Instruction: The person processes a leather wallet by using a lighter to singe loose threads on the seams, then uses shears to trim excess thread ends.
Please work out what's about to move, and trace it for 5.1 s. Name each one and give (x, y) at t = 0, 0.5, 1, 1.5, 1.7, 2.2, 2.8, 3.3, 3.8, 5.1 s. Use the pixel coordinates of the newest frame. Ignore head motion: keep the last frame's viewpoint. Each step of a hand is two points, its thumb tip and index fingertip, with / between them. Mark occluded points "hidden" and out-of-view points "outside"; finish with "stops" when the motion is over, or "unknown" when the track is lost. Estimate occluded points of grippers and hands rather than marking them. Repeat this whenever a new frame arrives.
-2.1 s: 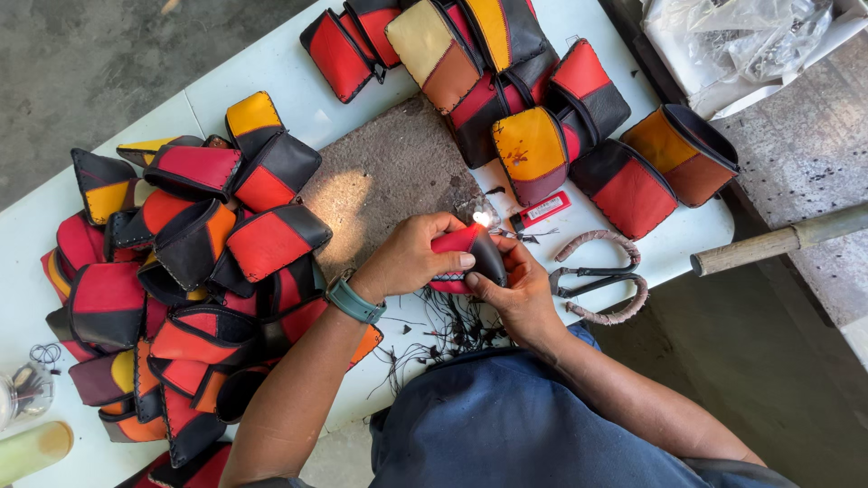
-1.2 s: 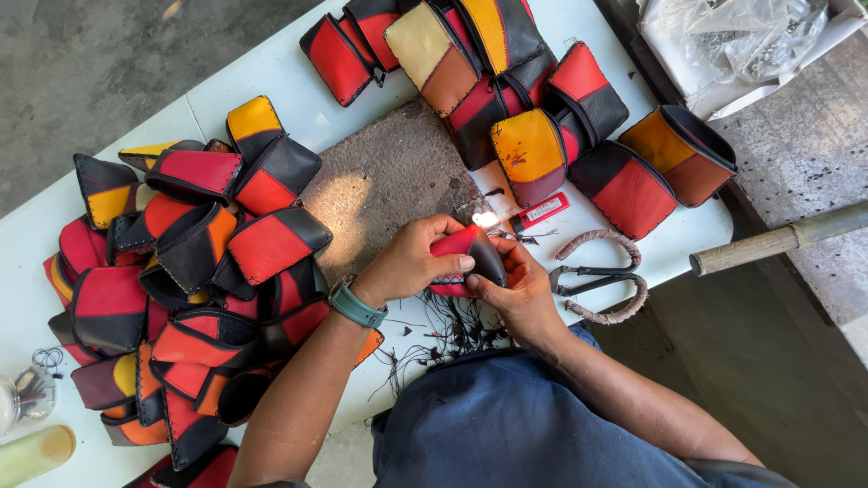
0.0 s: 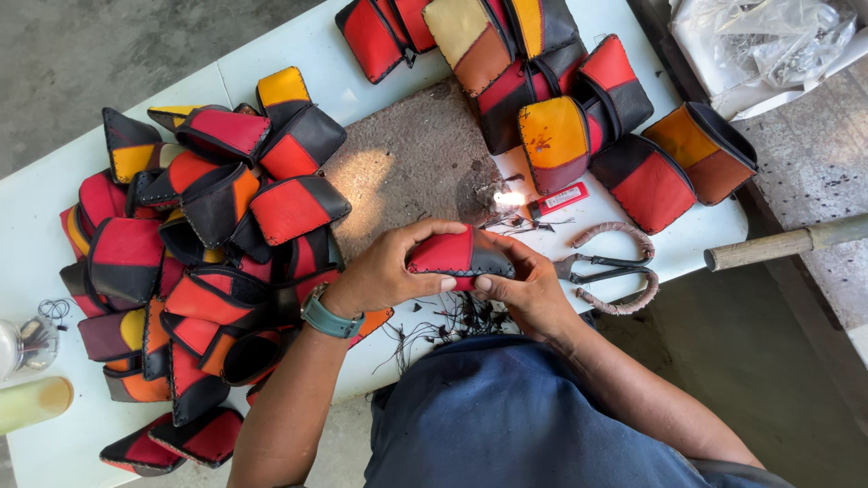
crimson and black leather wallet: (458, 258) (469, 255) (465, 263) (463, 272) (462, 271) (402, 252) (229, 227) (242, 251) stops
red and black leather wallet: (370, 39) (370, 39) (370, 39) (370, 39) (370, 39) (370, 39) (370, 39) (370, 39) (361, 17) (364, 180)
nested red and black leather wallets: (411, 20) (411, 20) (411, 20) (411, 20) (411, 20) (411, 20) (411, 20) (411, 20) outside (362, 128)
left hand: (450, 288)/(463, 231) (466, 262)/(449, 237) (451, 239)/(442, 203) (443, 250)/(453, 235) (446, 262)/(452, 240) (390, 280)/(373, 240) (285, 252)/(249, 243) (397, 56)/outside (392, 62)/outside (398, 222)/(350, 104)
right hand: (481, 281)/(479, 237) (475, 269)/(472, 261) (483, 268)/(473, 257) (518, 241)/(476, 272) (517, 243)/(479, 272) (497, 251)/(462, 244) (479, 258)/(453, 256) (480, 282)/(464, 271) (490, 269)/(478, 264) (476, 287)/(465, 272)

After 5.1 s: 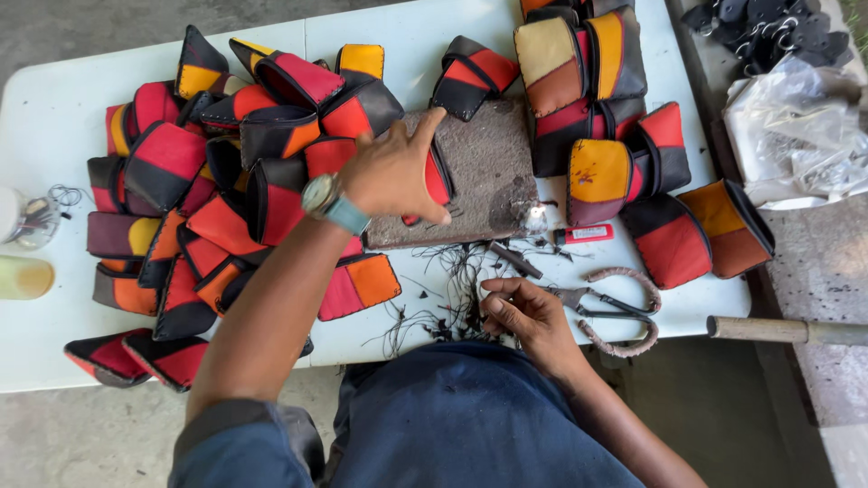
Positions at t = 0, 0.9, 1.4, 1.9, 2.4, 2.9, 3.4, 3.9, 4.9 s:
red and black leather wallet: (429, 179) (473, 279) (472, 283) (508, 281) (490, 287) (465, 270) (464, 267) (458, 268) (461, 278)
left hand: (442, 226)/(431, 113) (486, 343)/(452, 213) (484, 349)/(451, 220) (523, 338)/(504, 219) (499, 335)/(474, 237) (443, 273)/(441, 235) (426, 254)/(434, 225) (415, 243)/(431, 227) (445, 269)/(445, 248)
right hand: (496, 302)/(485, 289) (509, 311)/(503, 291) (513, 304)/(508, 287) (537, 302)/(534, 284) (486, 309)/(482, 291) (496, 316)/(507, 281) (507, 306)/(510, 276) (517, 295)/(510, 286) (506, 297)/(501, 274)

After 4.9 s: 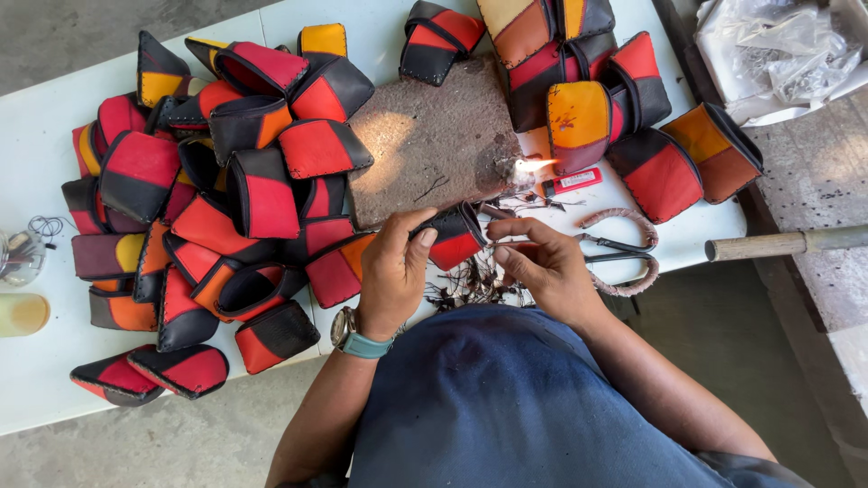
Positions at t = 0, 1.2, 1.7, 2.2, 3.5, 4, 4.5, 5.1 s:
red and black leather wallet: (450, 237) (450, 252) (451, 241) (460, 270) (483, 307) (487, 319) (493, 318) (454, 263)
left hand: (433, 230)/(430, 209) (423, 224)/(444, 201) (415, 216)/(429, 197) (456, 260)/(455, 206) (466, 286)/(469, 288) (458, 293)/(475, 295) (479, 275)/(495, 282) (440, 223)/(453, 227)
right hand: (499, 252)/(492, 231) (480, 287)/(470, 274) (499, 262)/(491, 253) (474, 286)/(482, 251) (498, 281)/(484, 278) (503, 296)/(511, 281) (499, 307)/(497, 281) (607, 269)/(603, 226)

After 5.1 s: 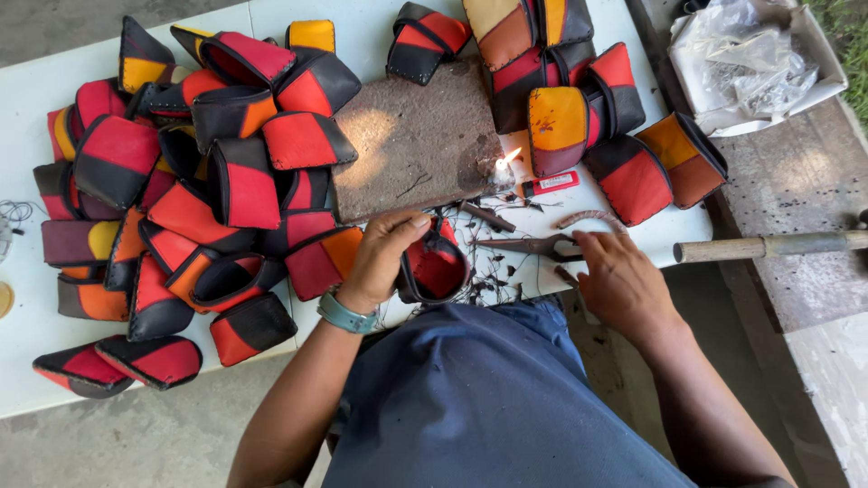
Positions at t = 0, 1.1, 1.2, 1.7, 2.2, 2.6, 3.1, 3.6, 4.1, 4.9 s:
red and black leather wallet: (434, 263) (428, 251) (430, 252) (438, 249) (438, 253) (431, 255) (433, 259) (415, 245) (421, 257) (479, 288)
shears with wrapped handles: (564, 248) (521, 294) (521, 296) (519, 291) (518, 291) (511, 294) (513, 299) (561, 304) (546, 262) (562, 253)
left hand: (422, 223)/(435, 228) (442, 203)/(445, 224) (442, 196)/(439, 227) (446, 187)/(437, 222) (444, 188)/(432, 226) (439, 191)/(424, 230) (447, 196)/(434, 233) (415, 187)/(413, 225) (423, 252)/(428, 209) (466, 282)/(465, 216)
right hand: (580, 272)/(576, 232) (533, 304)/(524, 322) (529, 305)/(534, 332) (532, 299)/(532, 331) (533, 301)/(534, 332) (526, 298)/(530, 330) (502, 320)/(524, 335) (546, 336)/(574, 321) (567, 283)/(556, 244) (478, 250)/(483, 234)

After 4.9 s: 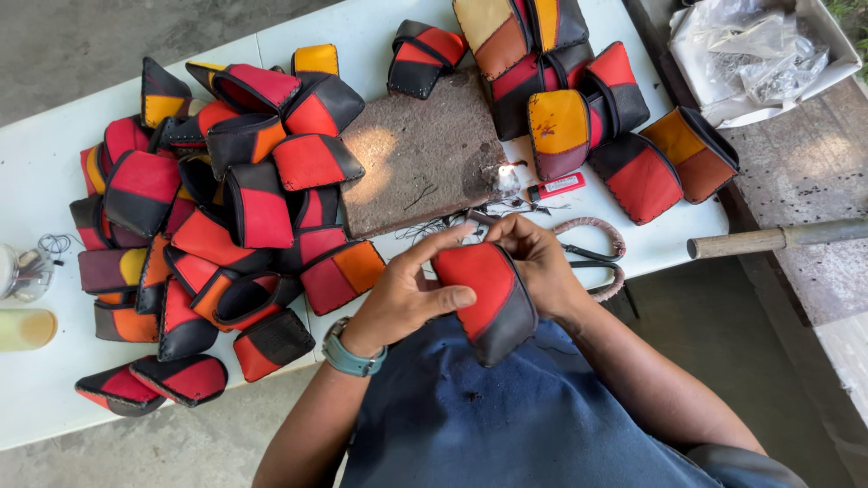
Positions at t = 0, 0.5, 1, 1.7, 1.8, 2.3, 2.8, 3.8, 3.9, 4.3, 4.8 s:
red and black leather wallet: (486, 298) (463, 256) (470, 246) (476, 232) stops
left hand: (468, 295)/(466, 228) (470, 255)/(438, 215) (476, 255)/(467, 213) (482, 229)/(480, 213) (485, 225)/(481, 210) (485, 219)/(479, 213) (484, 217)/(477, 213) (482, 221)/(476, 217) (481, 223)/(474, 220) (481, 224)/(474, 221) (483, 220)/(479, 215)
right hand: (485, 258)/(490, 241) (473, 303)/(490, 236) (474, 288)/(488, 234) (471, 259)/(489, 232) stops

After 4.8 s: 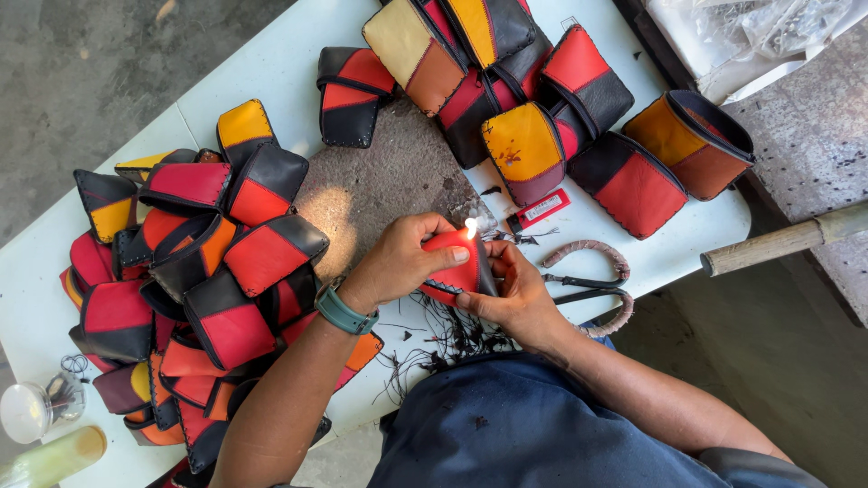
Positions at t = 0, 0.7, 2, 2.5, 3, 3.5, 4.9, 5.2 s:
red and black leather wallet: (457, 266) (436, 304) (437, 317) (440, 314) (447, 320) (444, 316) (460, 312) (457, 309)
left hand: (463, 254)/(460, 243) (437, 272)/(444, 279) (437, 264)/(425, 267) (430, 315)/(425, 305) (443, 315)/(440, 302) (418, 325)/(423, 322) (425, 293)/(423, 286) (425, 282)/(416, 280)
right hand: (461, 301)/(473, 255) (448, 335)/(461, 278) (444, 349)/(446, 286) (445, 347)/(457, 273) (446, 344)/(457, 285) (448, 353)/(457, 264) (464, 343)/(488, 279) (462, 343)/(487, 279)

